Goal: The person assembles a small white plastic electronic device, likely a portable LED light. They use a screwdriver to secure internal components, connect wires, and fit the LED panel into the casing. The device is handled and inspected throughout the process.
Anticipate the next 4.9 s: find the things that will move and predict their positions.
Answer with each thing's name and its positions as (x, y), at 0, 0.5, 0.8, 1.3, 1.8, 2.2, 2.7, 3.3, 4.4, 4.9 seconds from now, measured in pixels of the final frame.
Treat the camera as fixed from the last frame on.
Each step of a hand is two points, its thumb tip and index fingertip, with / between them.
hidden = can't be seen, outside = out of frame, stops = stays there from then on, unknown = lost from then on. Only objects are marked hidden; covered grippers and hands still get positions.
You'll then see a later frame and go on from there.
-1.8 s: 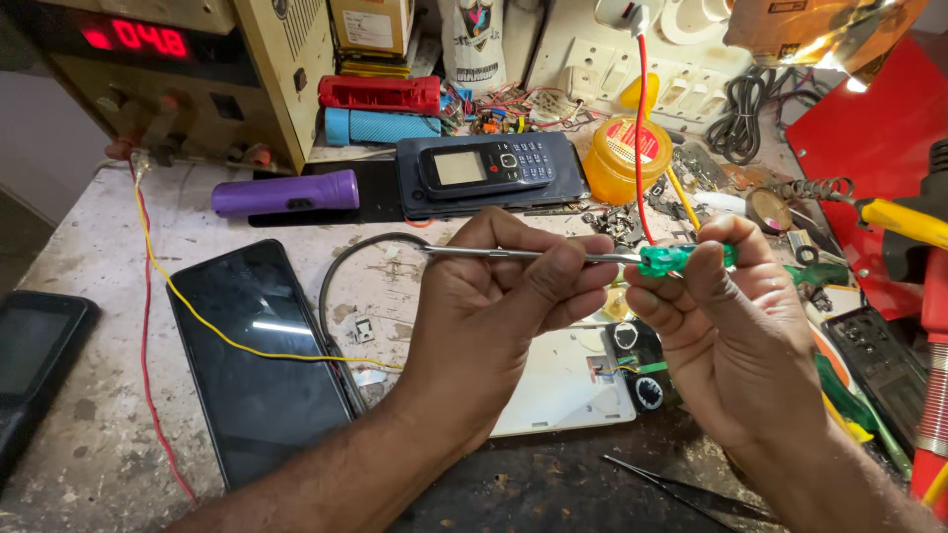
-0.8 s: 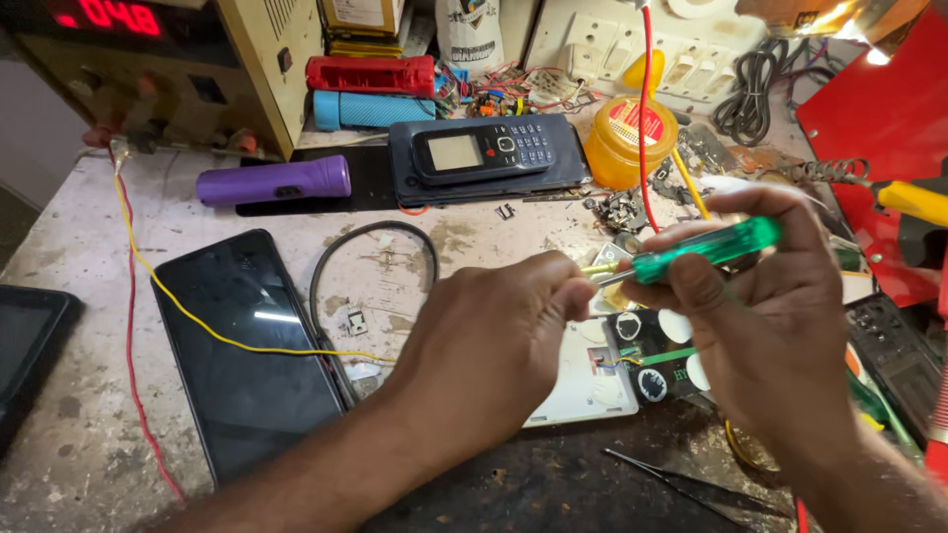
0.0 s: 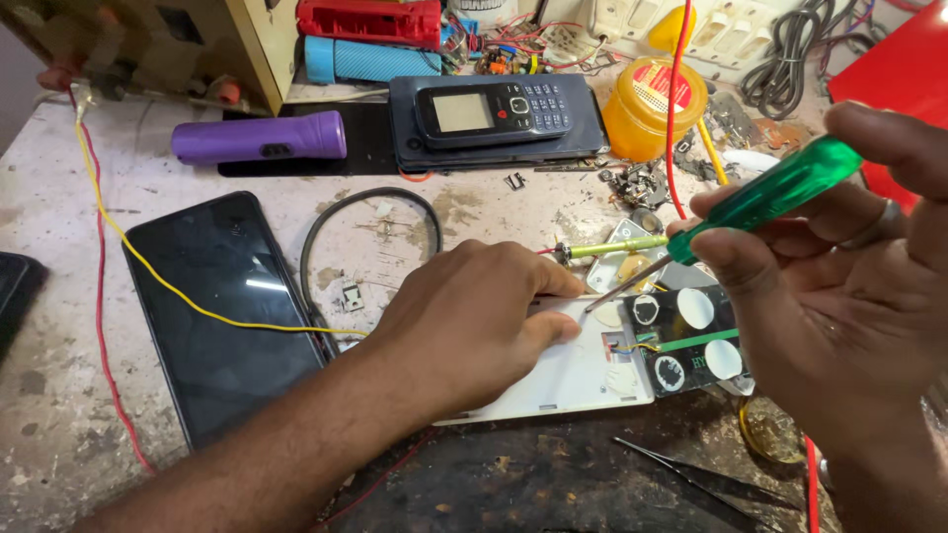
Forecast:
green-handled screwdriver: (726, 222) (726, 266) (722, 251) (717, 272) (711, 258) (702, 275) (723, 283) (750, 262) (727, 336) (745, 352)
white plastic LED light casing: (541, 363) (554, 372) (550, 371) (548, 369) (542, 368) (531, 376) (538, 376) (543, 373) (574, 384) (572, 378)
left hand: (572, 330)/(572, 291) (587, 347)/(599, 309) (584, 347)/(594, 314) (577, 342)/(581, 307) (583, 345)/(601, 299) (566, 353)/(584, 315) (575, 345)/(598, 316) (588, 337)/(603, 318) (598, 395)/(618, 367) (577, 466)/(616, 399)
right hand: (703, 238)/(831, 141) (768, 258)/(846, 213) (785, 251)/(821, 181) (753, 259)/(775, 169) (780, 259)/(781, 157) (728, 283)/(758, 202) (772, 261)/(806, 207) (796, 282)/(886, 173) (734, 361)/(821, 243) (751, 391)/(830, 260)

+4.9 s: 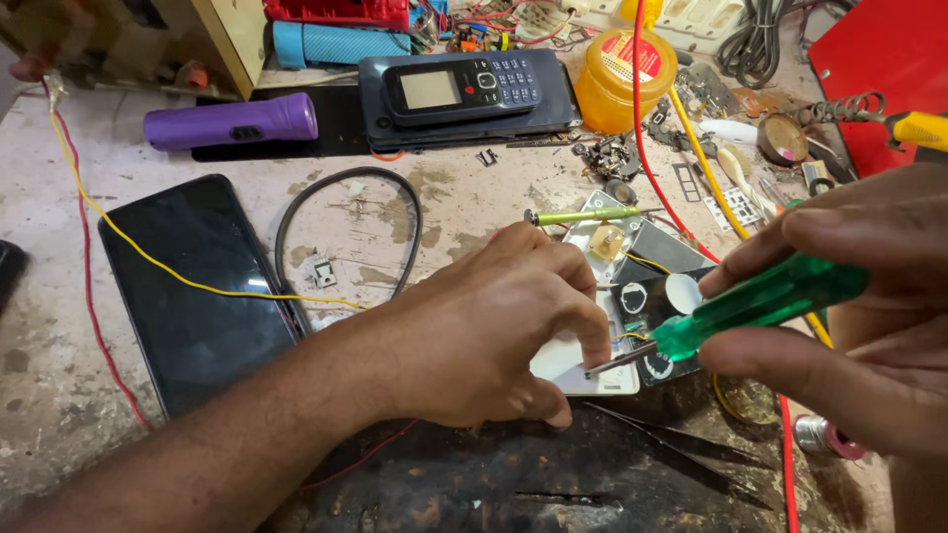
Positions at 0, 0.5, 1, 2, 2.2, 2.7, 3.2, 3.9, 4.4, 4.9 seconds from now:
green-handled screwdriver: (718, 317) (714, 359) (717, 344) (689, 341) (694, 330) (702, 327) (716, 297) (707, 219) (655, 218) (633, 207)
white plastic LED light casing: (554, 352) (556, 353) (552, 350) (548, 349) (549, 344) (549, 344) (555, 343) (588, 356) (608, 356) (617, 355)
black solar panel with white pads: (674, 314) (674, 314) (674, 314) (674, 314) (674, 314) (674, 314) (674, 314) (736, 353) (741, 378) (741, 378)
left hand: (562, 439)/(600, 372) (562, 435)/(589, 365) (560, 437)/(591, 372) (567, 425)/(580, 379) (559, 391)/(585, 374) (563, 389)/(587, 371) (558, 394)/(589, 359) (531, 455)/(552, 240) (526, 426)/(540, 243) (535, 421)/(547, 252)
right hand: (729, 357)/(794, 218) (752, 340)/(758, 280) (768, 382)/(751, 282) (779, 352)/(731, 274) (759, 322)/(720, 285) (745, 333)/(727, 274) (793, 306)/(804, 227) (740, 218)/(840, 113) (686, 228)/(776, 130) (654, 236)/(708, 112)

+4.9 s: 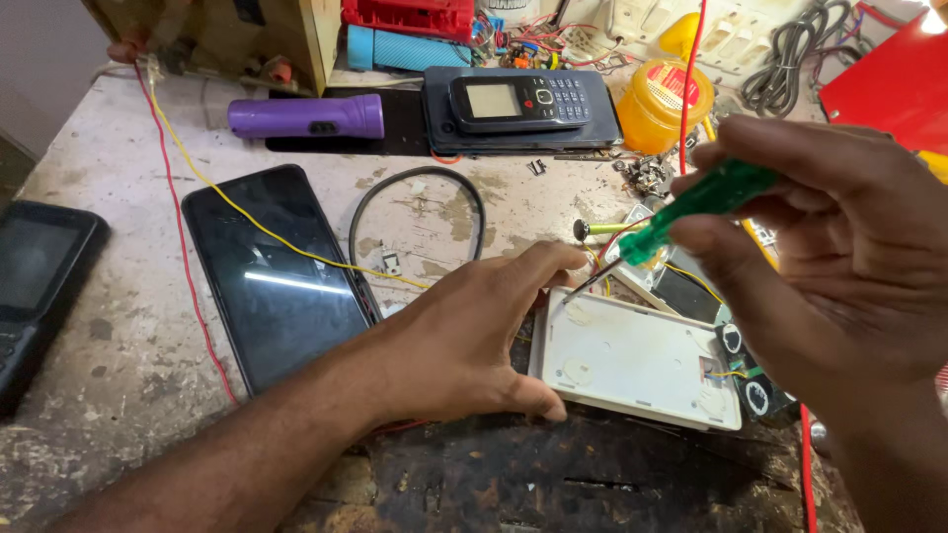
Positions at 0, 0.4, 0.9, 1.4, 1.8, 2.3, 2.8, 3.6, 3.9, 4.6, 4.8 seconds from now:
green-handled screwdriver: (674, 222) (674, 227) (675, 241) (662, 227) (679, 244) (679, 241) (781, 216) (701, 303) (692, 308) (676, 342) (671, 314)
left hand: (557, 419)/(574, 259) (568, 413)/(576, 278) (566, 420)/(577, 283) (570, 423)/(580, 286) (578, 427)/(583, 286) (561, 325)/(573, 296) (561, 301)/(557, 298) (529, 358)/(600, 245) (560, 418)/(610, 224) (568, 407)/(593, 251) (576, 406)/(595, 273)
right hand: (691, 250)/(754, 142) (736, 210)/(723, 124) (720, 212)/(725, 147) (732, 242)/(737, 154) (743, 228)/(749, 147) (723, 241)/(752, 156) (823, 204)/(897, 109) (711, 312)/(784, 191) (696, 334)/(780, 205) (736, 348)/(750, 272) (720, 317)/(743, 233)

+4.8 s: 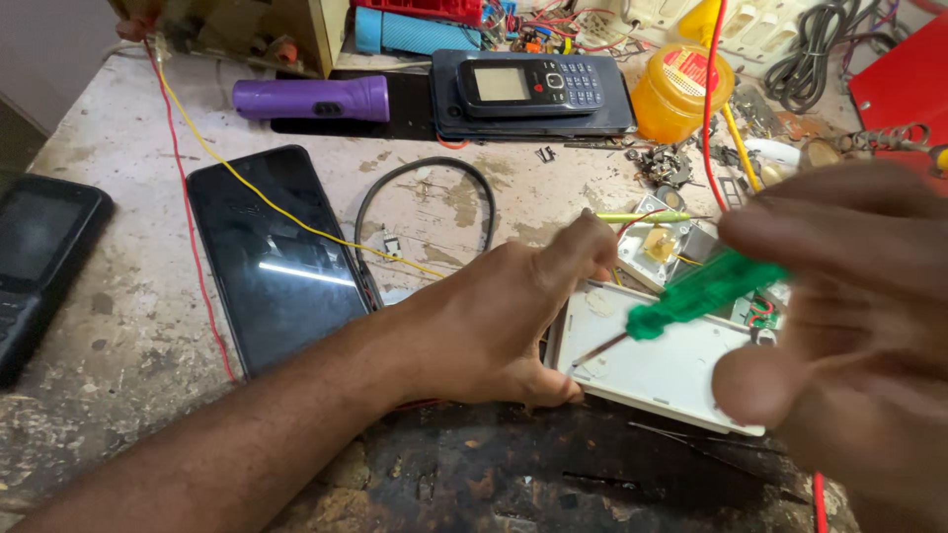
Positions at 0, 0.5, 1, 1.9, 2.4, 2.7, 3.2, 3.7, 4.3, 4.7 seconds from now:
green-handled screwdriver: (678, 303) (699, 307) (709, 305) (768, 255) (747, 213) (716, 220) (745, 241) stops
white plastic LED light casing: (656, 357) (657, 358) (656, 359) (647, 354) (635, 349) (635, 349) (633, 342) (620, 335) (640, 338) (628, 326)
left hand: (581, 400)/(604, 265) (576, 424)/(563, 353) (559, 417)/(577, 358) (549, 409)/(549, 349) (538, 353)/(536, 346) (527, 351)/(515, 349) (529, 326)/(515, 309) (563, 292)/(543, 255) (602, 399)/(614, 257) (572, 384)/(607, 214)
right hand: (732, 310)/(758, 222) (784, 307)/(742, 254) (769, 347)/(790, 284) (790, 285)/(869, 155) (713, 230)/(696, 165) (707, 230)/(697, 163) (663, 406)/(663, 344) (683, 395)/(701, 366) (681, 393)/(681, 360) (632, 400)/(633, 243)

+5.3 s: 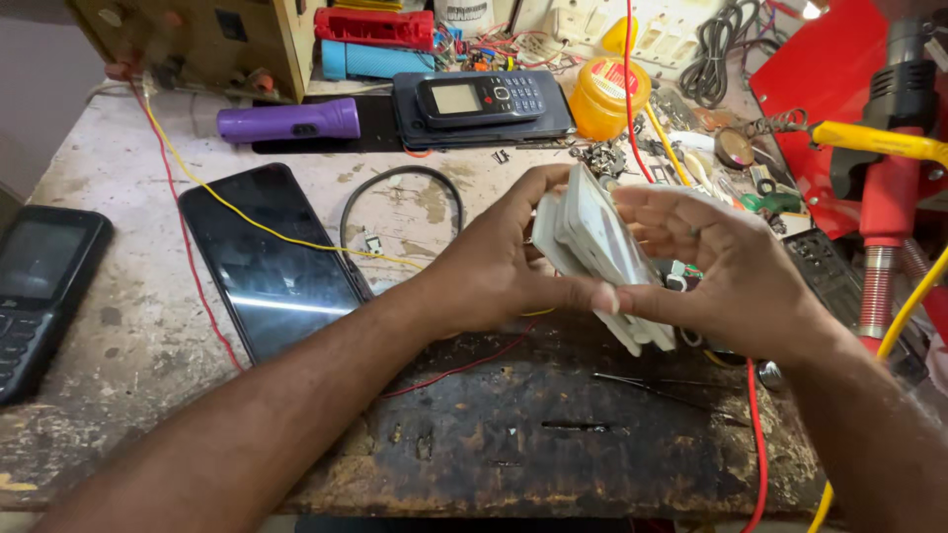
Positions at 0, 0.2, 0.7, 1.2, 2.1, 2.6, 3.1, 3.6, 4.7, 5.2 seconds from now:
green-handled screwdriver: (683, 217) (683, 217) (683, 217) (683, 217) (683, 217) (683, 217) (683, 217) (683, 217) (671, 207) (712, 154)
white plastic LED light casing: (600, 255) (596, 238) (626, 224) (623, 225) (610, 239) (610, 235) (583, 225) (491, 234) (490, 277) (504, 284)
left hand: (604, 304)/(582, 174) (618, 261)/(595, 141) (640, 295)/(631, 154) (628, 294)/(622, 164) (596, 297)/(610, 167) (589, 293)/(607, 168) (581, 290)/(601, 144) (456, 280)/(493, 164) (436, 325)/(465, 225) (449, 336)/(471, 234)
right hand: (623, 300)/(629, 195) (621, 290)/(632, 166) (645, 290)/(642, 145) (643, 283)/(650, 154) (621, 300)/(649, 171) (630, 291)/(635, 158) (602, 299)/(628, 150) (716, 241)/(716, 224) (670, 215)/(667, 179) (688, 165)/(762, 80)

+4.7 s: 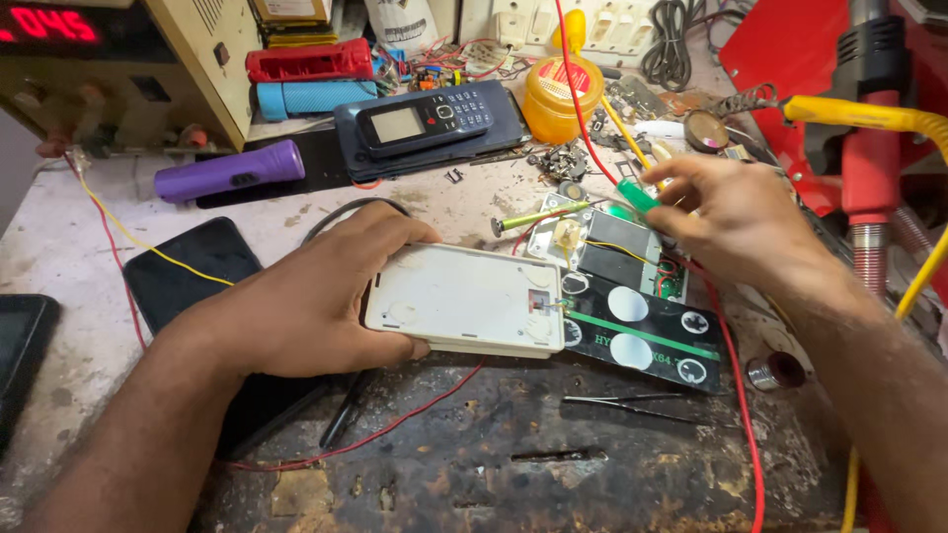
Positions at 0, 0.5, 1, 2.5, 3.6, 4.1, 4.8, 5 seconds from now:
green-handled screwdriver: (646, 203) (657, 157) (635, 240) (593, 258) (751, 194) (703, 247) stops
white plastic LED light casing: (465, 299) (480, 305) (486, 307) (485, 306) (489, 296) (492, 303) (511, 323) (512, 322)
thin metal pry tool: hidden hidden hidden hidden hidden (735, 232) (771, 300) (724, 332)
left hand: (417, 354)/(436, 247) (431, 363)/(444, 256) (434, 365)/(449, 251) (433, 362)/(446, 256) (444, 355)/(448, 244) (447, 367)/(465, 246) (444, 380)/(485, 257) (458, 385)/(479, 270)
right hand: (655, 206)/(648, 169) (652, 160)/(715, 62) (652, 260)/(708, 144) (614, 302)/(642, 171) (729, 210)/(773, 115) (703, 286)/(710, 266) (733, 331)/(777, 274) (687, 349)/(688, 325)

